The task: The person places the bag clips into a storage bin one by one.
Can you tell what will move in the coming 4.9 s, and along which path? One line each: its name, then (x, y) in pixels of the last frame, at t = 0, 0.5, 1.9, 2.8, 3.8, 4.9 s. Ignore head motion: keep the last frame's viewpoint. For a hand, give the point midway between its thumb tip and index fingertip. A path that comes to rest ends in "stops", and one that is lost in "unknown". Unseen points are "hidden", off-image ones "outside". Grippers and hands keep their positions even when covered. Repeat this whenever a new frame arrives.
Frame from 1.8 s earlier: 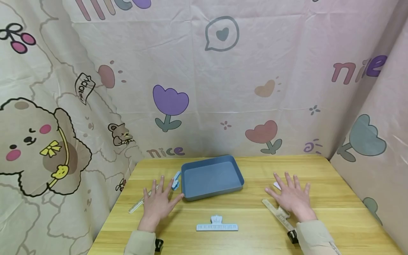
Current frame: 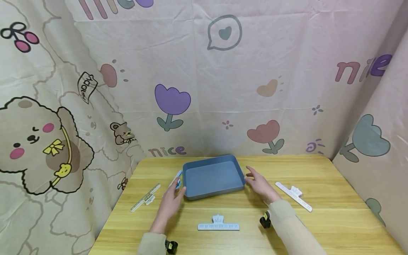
blue-gray plastic tray: (214, 176) (214, 177) (219, 186) (222, 189) stops
left hand: (176, 183) (178, 183) (182, 193) (184, 197) (172, 186) (169, 186)
right hand: (243, 172) (241, 172) (247, 182) (251, 188) stops

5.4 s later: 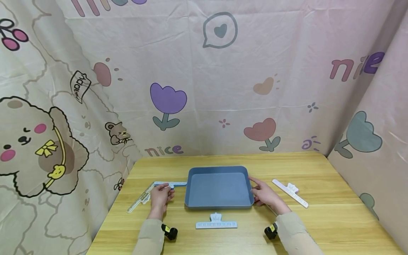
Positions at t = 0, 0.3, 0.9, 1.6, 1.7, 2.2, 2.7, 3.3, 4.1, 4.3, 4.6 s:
small blue bag clip: (171, 184) (169, 183) (168, 184) (179, 179) (182, 179) (198, 179) (211, 181) (225, 184) (239, 187) (241, 187) (243, 187)
left hand: (164, 187) (159, 186) (154, 186) (165, 180) (168, 179) (185, 177) (200, 178) (215, 181) (228, 184) (231, 184) (234, 185)

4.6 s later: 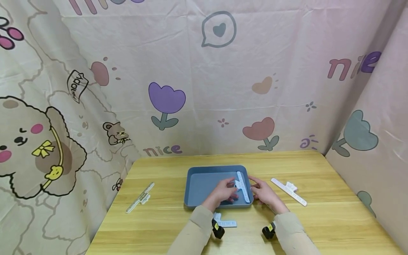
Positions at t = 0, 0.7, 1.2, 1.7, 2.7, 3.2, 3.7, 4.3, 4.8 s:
translucent yellow bag clip: (141, 198) (141, 198) (141, 198) (141, 198) (143, 196) (146, 195) (151, 195) (153, 191) (164, 188)
left hand: (233, 185) (212, 180) (186, 182) (160, 189) (138, 198) (140, 200) (143, 198) (144, 193) (151, 191)

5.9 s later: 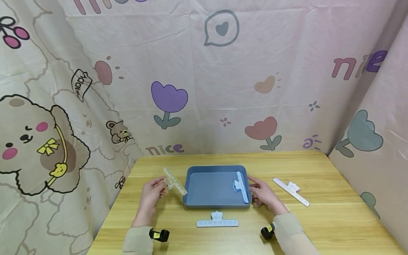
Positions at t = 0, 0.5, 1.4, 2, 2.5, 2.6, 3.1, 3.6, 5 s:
translucent yellow bag clip: (175, 181) (192, 180) (215, 182) (224, 185) (229, 186) stops
left hand: (161, 182) (180, 179) (203, 178) (215, 181) (220, 183) (221, 183) (222, 185) (216, 180) (208, 211)

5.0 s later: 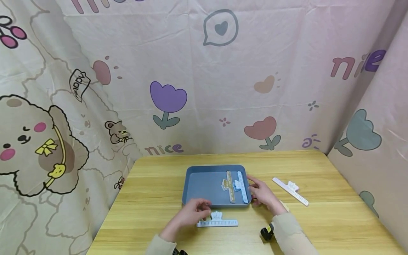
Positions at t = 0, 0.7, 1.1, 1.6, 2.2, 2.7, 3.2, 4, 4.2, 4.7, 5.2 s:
long pale blue bag clip: (217, 222) (217, 222) (217, 225) (218, 232) (217, 233) (218, 228) (215, 212) (211, 197) (210, 196) (211, 185) (212, 181)
left hand: (207, 211) (211, 215) (213, 219) (214, 225) (213, 226) (212, 221) (208, 206) (202, 192) (201, 190) (201, 181) (202, 179)

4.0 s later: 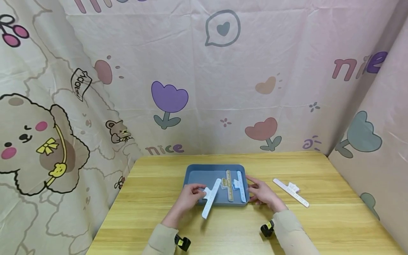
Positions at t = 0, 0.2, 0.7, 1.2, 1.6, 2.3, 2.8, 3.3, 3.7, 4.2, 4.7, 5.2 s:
long pale blue bag clip: (211, 198) (211, 196) (211, 185) (212, 181) (213, 183) (217, 186) stops
left hand: (202, 193) (202, 190) (202, 182) (202, 179) (204, 180) (208, 183) (209, 183) (200, 181) (185, 181) (178, 181) (178, 184) (178, 187)

